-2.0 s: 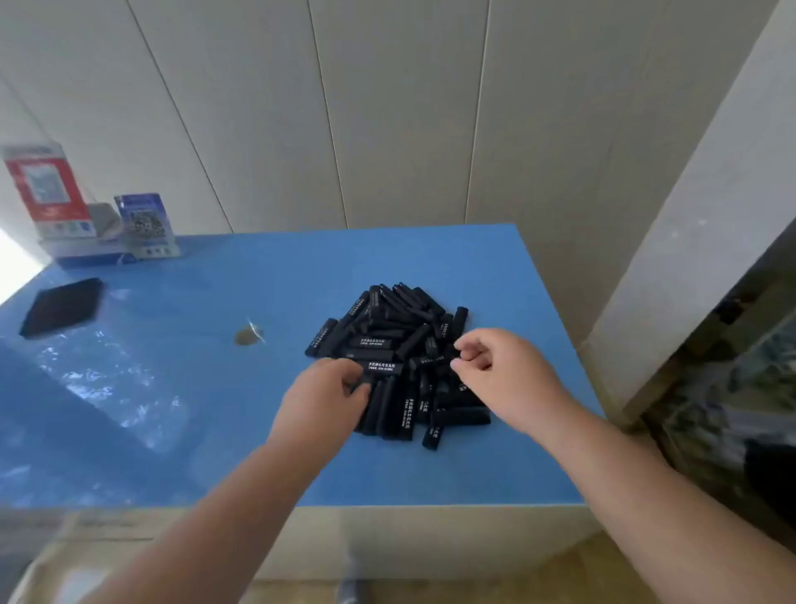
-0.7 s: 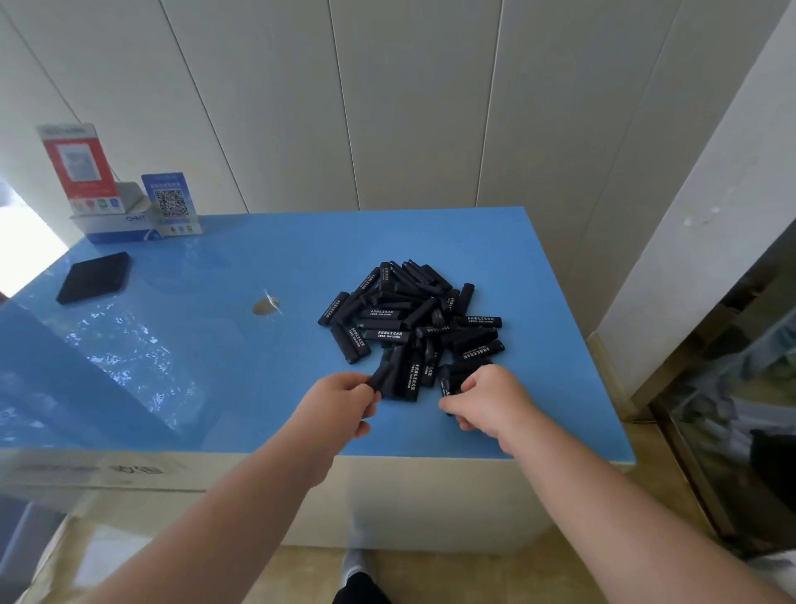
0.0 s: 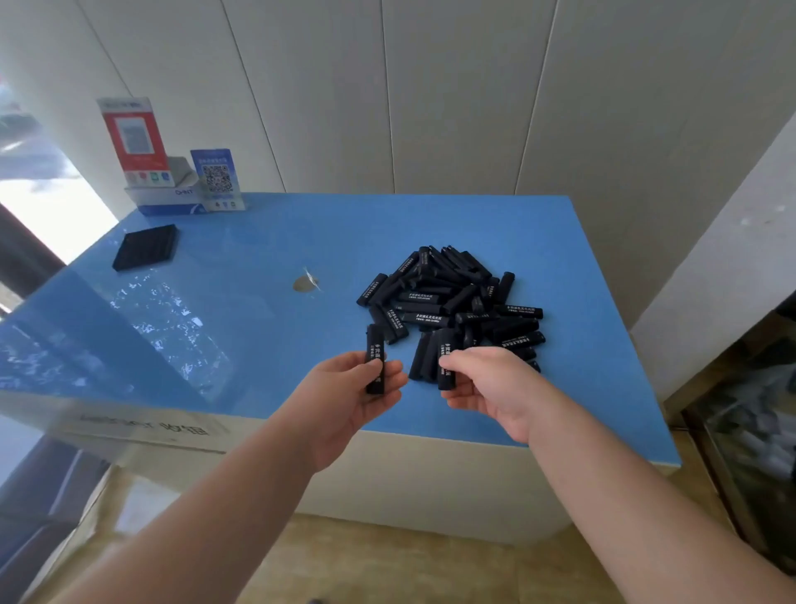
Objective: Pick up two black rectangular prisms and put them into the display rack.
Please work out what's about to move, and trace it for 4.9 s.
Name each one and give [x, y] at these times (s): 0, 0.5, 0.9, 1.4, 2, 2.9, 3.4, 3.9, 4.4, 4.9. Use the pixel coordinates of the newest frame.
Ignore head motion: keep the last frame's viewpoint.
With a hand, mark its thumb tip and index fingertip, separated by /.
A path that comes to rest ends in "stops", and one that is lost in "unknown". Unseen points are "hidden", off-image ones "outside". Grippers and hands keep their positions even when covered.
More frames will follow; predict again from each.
black rectangular lighter: [374, 359] [139, 370] outside [6, 277] [67, 223] [111, 216] [113, 221] [110, 241] [97, 247] [94, 247]
black rectangular lighter: [446, 357] [198, 367] outside [31, 262] [63, 215] [78, 207] [83, 204] [86, 224] [74, 236] [75, 237]
black grid display rack: [146, 247] [146, 247] [146, 247] [146, 247] [146, 247] [146, 250] [154, 255] [141, 288] [136, 293] [136, 293]
left hand: [378, 365]/[389, 364] [152, 378]/[163, 370] outside [25, 288]/[40, 282] [85, 236]/[89, 233] [121, 227]/[124, 225] [126, 233]/[127, 231] [126, 255]/[133, 252] [116, 263]/[123, 259] [114, 266]/[125, 259]
right hand: [440, 362]/[437, 372] [222, 376]/[222, 373] [28, 364]/[33, 357] [73, 278]/[71, 272] [104, 237]/[102, 231] [122, 234]/[118, 227] [129, 233]/[128, 225] [133, 251]/[131, 244] [123, 263]/[120, 256] [125, 264]/[129, 254]

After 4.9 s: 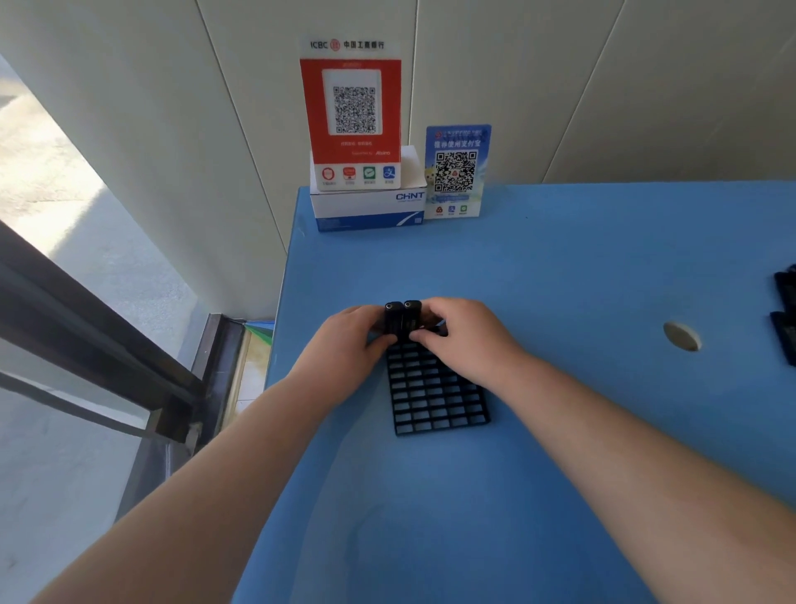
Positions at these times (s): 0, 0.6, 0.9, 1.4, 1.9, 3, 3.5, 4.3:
left hand: [388, 336]/[392, 320] [492, 373]/[470, 322] [751, 502]/[711, 422] outside outside outside outside outside
right hand: [415, 333]/[406, 314] [619, 395]/[627, 357] outside outside outside outside outside outside

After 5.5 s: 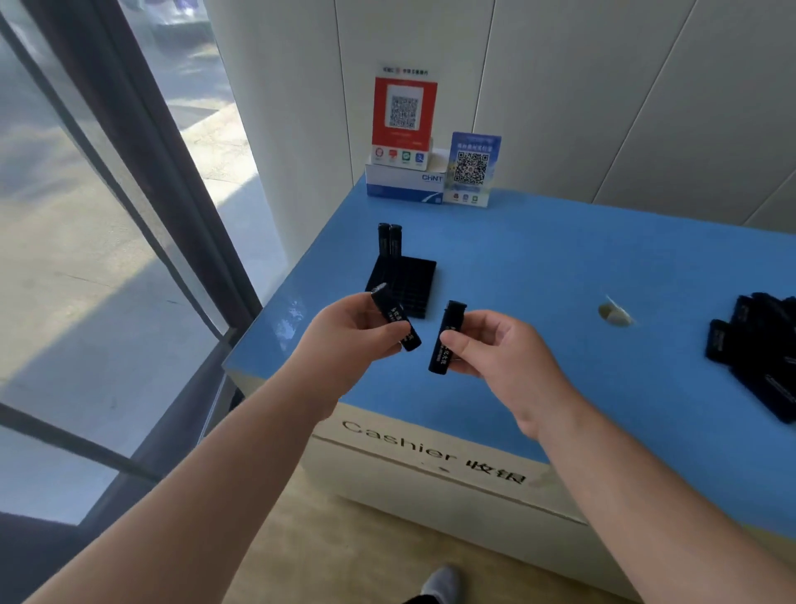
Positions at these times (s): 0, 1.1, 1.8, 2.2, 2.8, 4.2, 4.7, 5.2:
black rectangular lighter: [396, 316] [410, 239] stops
black rectangular lighter: [446, 336] [436, 236] [418, 237] [417, 246] stops
left hand: [403, 328]/[407, 315] [405, 244]/[406, 241] [402, 246]/[398, 242] [402, 246]/[402, 245] [403, 235]/[418, 213] outside outside outside
right hand: [444, 336]/[443, 329] [436, 239]/[437, 233] [417, 244]/[413, 237] [418, 254]/[414, 245] [432, 256]/[439, 242] outside outside outside

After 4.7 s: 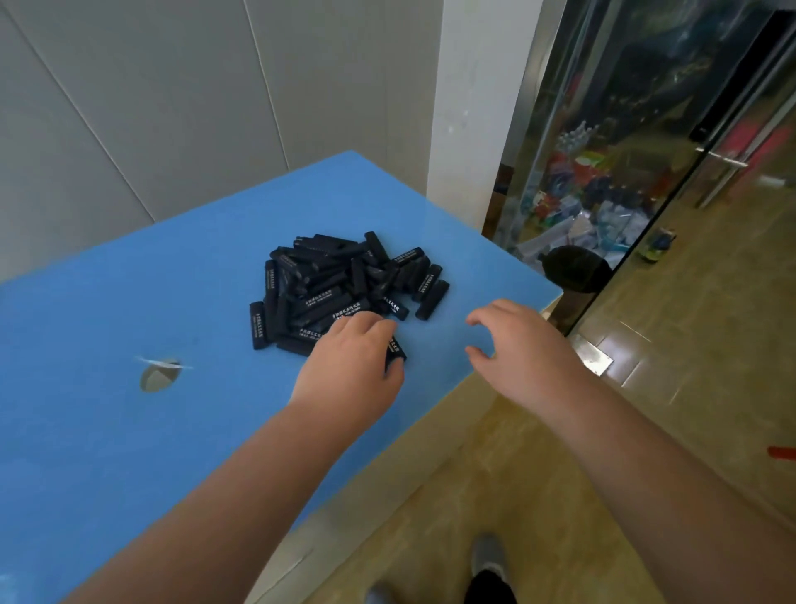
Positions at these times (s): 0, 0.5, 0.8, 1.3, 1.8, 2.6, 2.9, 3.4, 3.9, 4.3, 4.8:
black rectangular lighter: [427, 283] [427, 283] [427, 283] [434, 273] [447, 292] [368, 322] [226, 456] outside outside outside outside
black rectangular lighter: [432, 299] [430, 302] [433, 300] [474, 266] [493, 265] [398, 292] [285, 403] outside outside outside outside
left hand: [395, 354]/[391, 318] [411, 303]/[401, 282] [416, 298]/[408, 282] [431, 282]/[426, 287] [444, 297]/[438, 296] [376, 324]/[377, 309] [236, 460]/[235, 439] outside outside outside outside
right hand: [467, 341]/[466, 313] [442, 301]/[426, 292] [450, 297]/[440, 301] [474, 269]/[478, 274] [491, 258]/[483, 264] [396, 292]/[386, 288] [285, 402]/[270, 404] outside outside outside outside

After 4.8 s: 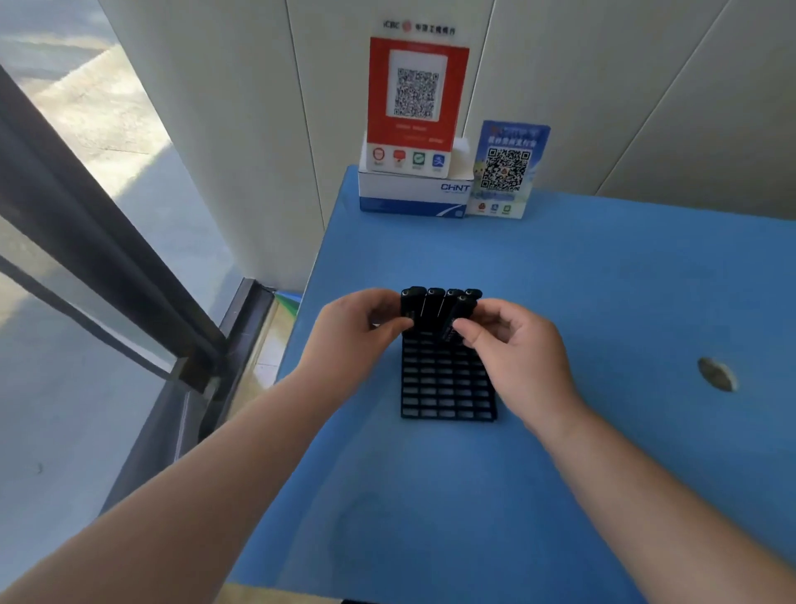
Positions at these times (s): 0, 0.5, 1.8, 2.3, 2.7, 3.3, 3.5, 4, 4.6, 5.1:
black rectangular lighter: [456, 319] [450, 308] [434, 316] stops
left hand: [405, 322]/[405, 312] [406, 325]/[409, 319] [420, 312]/[420, 304] [635, 481]/[623, 415] outside outside outside outside outside outside
right hand: [455, 323]/[456, 311] [451, 315]/[453, 303] [504, 344]/[512, 330] outside outside outside outside outside outside outside

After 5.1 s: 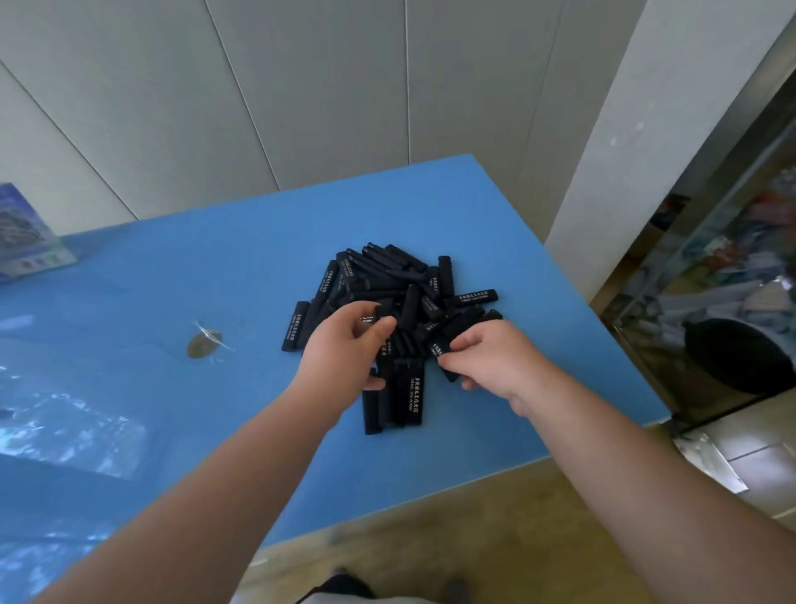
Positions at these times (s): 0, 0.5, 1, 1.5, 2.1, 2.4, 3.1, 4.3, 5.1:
black rectangular lighter: [372, 321] [400, 324] [303, 361] outside outside outside outside outside outside
black rectangular lighter: [443, 359] [479, 349] [375, 355] [102, 475] outside outside outside outside outside
left hand: [390, 314]/[384, 302] [388, 321]/[386, 318] [310, 370]/[322, 360] outside outside outside outside outside outside
right hand: [443, 358]/[452, 363] [481, 362]/[470, 356] [370, 356]/[364, 354] [90, 478]/[81, 478] outside outside outside outside outside

